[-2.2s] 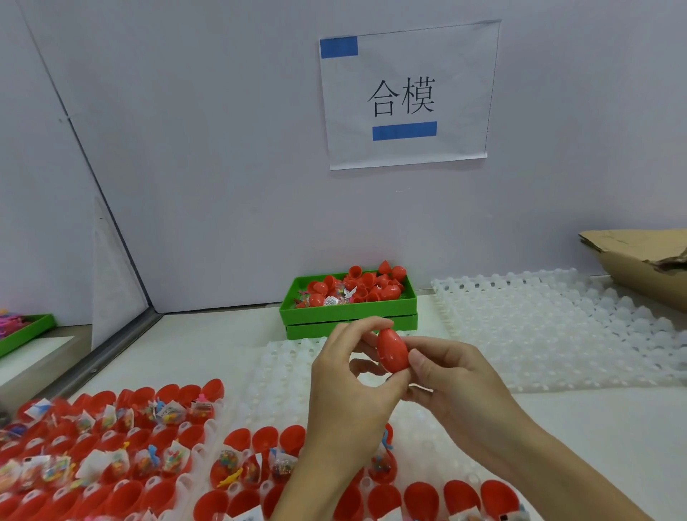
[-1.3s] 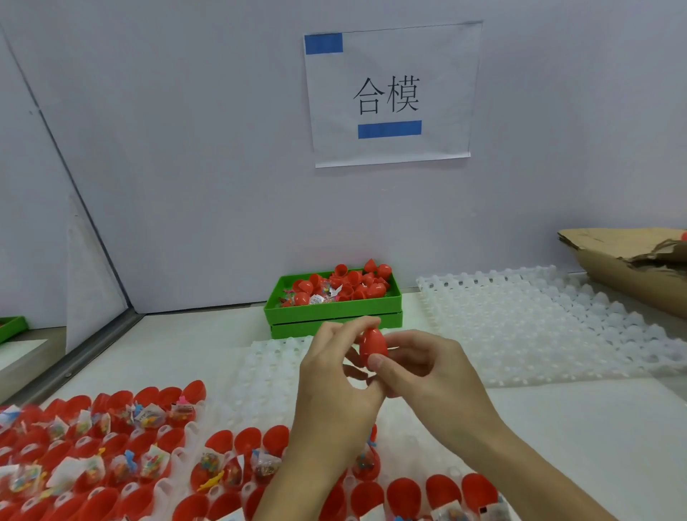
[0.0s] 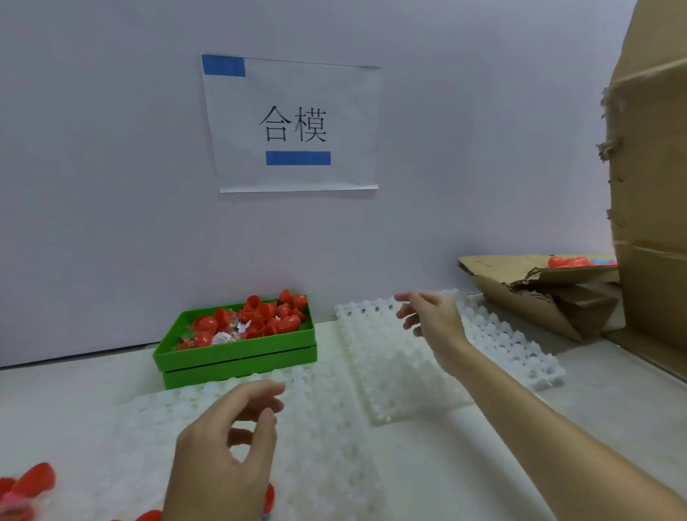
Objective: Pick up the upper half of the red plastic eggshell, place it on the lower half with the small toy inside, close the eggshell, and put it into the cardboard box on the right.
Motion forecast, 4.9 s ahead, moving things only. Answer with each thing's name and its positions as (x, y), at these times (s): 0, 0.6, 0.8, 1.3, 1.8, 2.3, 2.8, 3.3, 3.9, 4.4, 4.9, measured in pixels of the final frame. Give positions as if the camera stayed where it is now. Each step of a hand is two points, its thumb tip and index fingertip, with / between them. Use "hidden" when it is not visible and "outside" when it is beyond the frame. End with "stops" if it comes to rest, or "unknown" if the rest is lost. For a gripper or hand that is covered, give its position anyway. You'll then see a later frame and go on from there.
red plastic eggshell: (268, 502) (268, 502) (268, 502) (264, 511) (284, 423) (283, 404) (285, 400) (297, 413) (302, 415) (297, 419) (286, 407)
left hand: (266, 414)/(293, 398) (190, 398)/(214, 392) (196, 399)/(220, 394) (200, 398)/(224, 394) (288, 424)/(282, 389) (289, 428)/(270, 401) (286, 415)/(270, 392) (299, 434)/(283, 402) (304, 434)/(290, 409) (295, 429)/(282, 420) (289, 415)/(280, 406)
right hand: (411, 297)/(395, 300) (265, 478)/(237, 483) (259, 498)/(230, 482) (257, 508)/(243, 483) (273, 441)/(271, 435) (282, 413)/(293, 389) (277, 416)/(280, 377) (290, 395)/(288, 411) (282, 398)/(288, 416) (255, 428)/(257, 427) (272, 400)/(261, 408)

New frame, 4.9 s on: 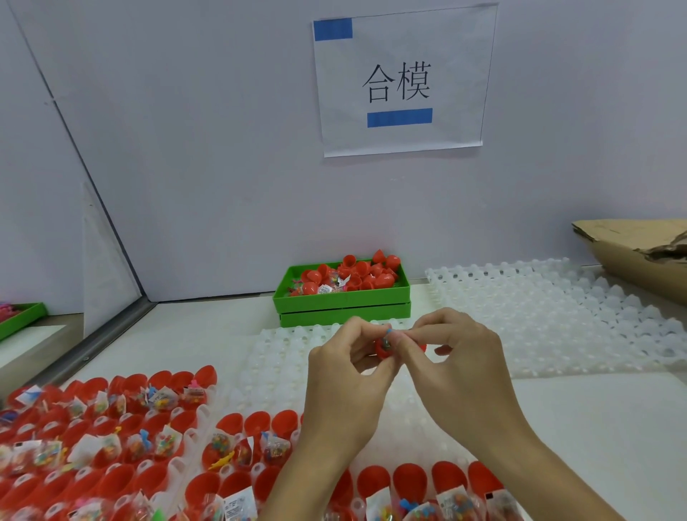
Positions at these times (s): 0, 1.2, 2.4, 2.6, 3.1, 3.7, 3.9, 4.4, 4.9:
left hand: (407, 349)/(401, 339) (405, 356)/(403, 350) (400, 353)/(420, 324) (397, 347)/(393, 316) (393, 348)/(394, 314) (395, 349)/(395, 315) (389, 350)/(393, 318) (378, 356)/(388, 323) (383, 356)/(400, 343)
right hand: (392, 334)/(382, 339) (408, 331)/(405, 329) (405, 340)/(402, 322) (407, 341)/(403, 323) (407, 336)/(400, 325) (404, 344)/(399, 318) (402, 346)/(395, 323) (402, 352)/(392, 343) (409, 361)/(384, 354)

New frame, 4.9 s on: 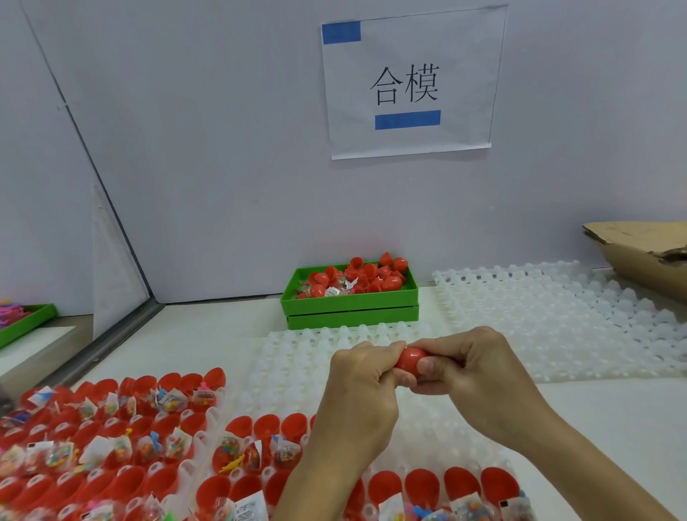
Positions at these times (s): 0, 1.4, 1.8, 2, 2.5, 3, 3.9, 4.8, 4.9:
red plastic eggshell: (412, 361) (407, 335) (414, 335) (414, 336) (411, 340) (408, 349) (401, 356) (410, 346) (410, 342)
left hand: (393, 360)/(411, 346) (396, 327)/(401, 309) (413, 347)/(412, 320) (415, 346)/(414, 318) (416, 353)/(413, 320) (408, 357)/(412, 327) (409, 357)/(412, 331) (419, 351)/(413, 318) (416, 349)/(409, 312)
right hand: (419, 365)/(394, 357) (425, 332)/(403, 319) (423, 338)/(408, 320) (427, 338)/(411, 320) (422, 348)/(412, 318) (415, 353)/(407, 328) (406, 353)/(382, 345) (413, 336)/(387, 329) (416, 336)/(390, 327)

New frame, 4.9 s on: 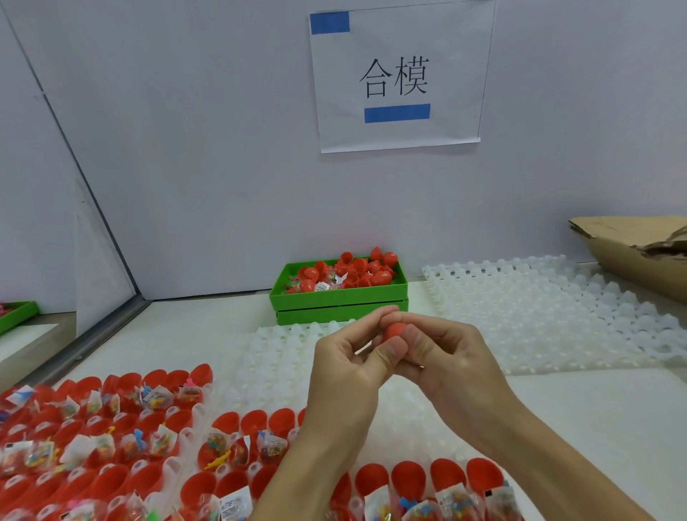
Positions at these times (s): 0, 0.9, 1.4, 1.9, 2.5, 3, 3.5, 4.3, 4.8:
red plastic eggshell: (396, 334) (405, 337) (384, 319) (395, 329) (394, 321) (555, 227) (669, 225) hidden hidden
red plastic eggshell: (337, 447) (337, 447) (337, 447) (337, 447) (337, 447) (337, 447) (337, 447) (337, 447) (325, 420)
left hand: (403, 342)/(397, 305) (396, 327)/(408, 335) (377, 314)/(400, 317) (402, 345)/(402, 323) (419, 357)/(384, 289) (433, 355)/(413, 313) (413, 360)/(412, 343) (304, 320)/(318, 316) (319, 327)/(332, 323)
right hand: (403, 329)/(377, 319) (391, 357)/(381, 310) (391, 343)/(385, 305) (400, 329)/(394, 311) (400, 318)/(389, 310) (559, 229)/(558, 228) (597, 232)/(589, 223) (346, 388)/(337, 387) (340, 392)/(335, 396)

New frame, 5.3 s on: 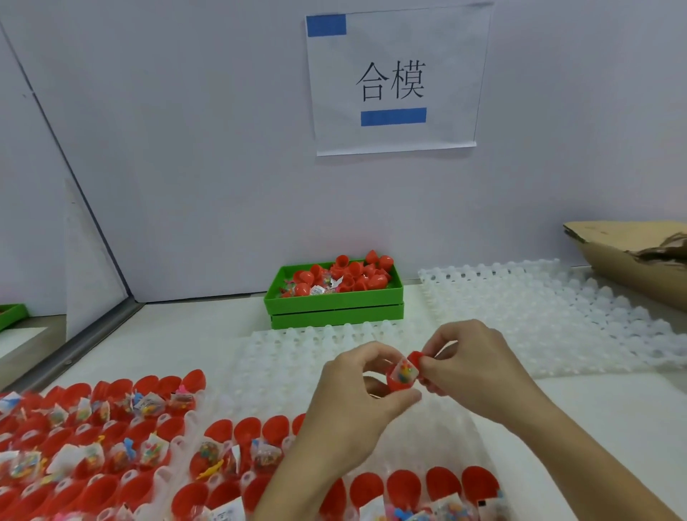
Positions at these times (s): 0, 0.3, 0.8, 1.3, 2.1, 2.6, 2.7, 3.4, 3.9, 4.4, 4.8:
red plastic eggshell: (407, 371) (403, 368) (398, 355) (400, 340) (406, 332) (398, 336) (398, 336) (401, 340) (398, 339) (398, 337) (407, 332)
left hand: (425, 395)/(413, 365) (410, 385)/(402, 357) (410, 363)/(412, 346) (395, 347)/(395, 314) (397, 343)/(395, 332) (398, 345)/(399, 321) (398, 342)/(396, 300) (397, 349)/(407, 339) (396, 339)/(408, 343) (398, 338)/(408, 336) (409, 344)/(408, 295)
right hand: (409, 358)/(418, 365) (410, 351)/(413, 338) (408, 354)/(402, 339) (415, 350)/(409, 323) (426, 341)/(413, 316) (410, 350)/(403, 323) (408, 351)/(402, 322) (412, 355)/(406, 325) (410, 353)/(402, 323) (402, 351)/(402, 321) (411, 337)/(412, 313)

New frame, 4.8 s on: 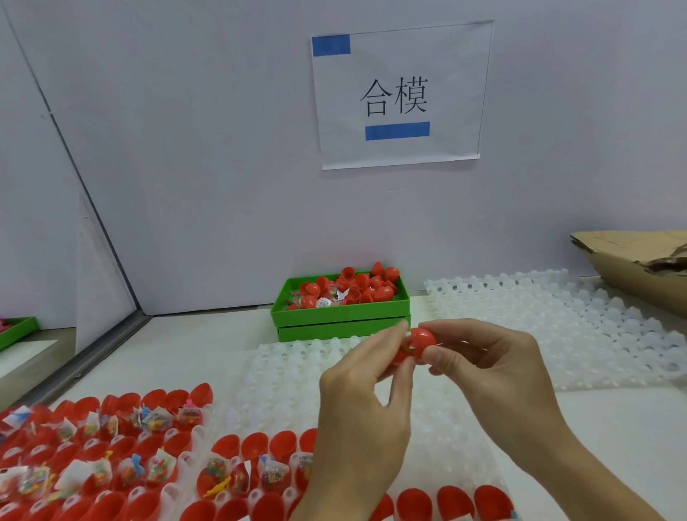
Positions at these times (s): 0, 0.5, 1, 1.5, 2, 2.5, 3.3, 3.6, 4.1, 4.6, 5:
red plastic eggshell: (414, 346) (410, 353) (408, 359) (404, 362) (408, 357) (407, 367) (414, 357) (410, 365) (400, 355) (408, 372) (410, 373)
left hand: (416, 358)/(415, 309) (430, 374)/(421, 333) (409, 375)/(417, 349) (405, 376)/(410, 344) (420, 378)/(413, 335) (391, 375)/(412, 339) (441, 391)/(415, 325) (424, 385)/(426, 342) (423, 373)/(413, 346) (417, 394)/(419, 334) (397, 384)/(418, 330)
right hand: (419, 351)/(419, 327) (426, 356)/(413, 343) (424, 360)/(411, 345) (415, 372)/(410, 353) (415, 363)/(413, 344) (410, 373)/(411, 369) (416, 360)/(393, 356) (412, 367)/(383, 352) (427, 326)/(381, 361) (405, 385)/(383, 357) (415, 377)/(393, 373)

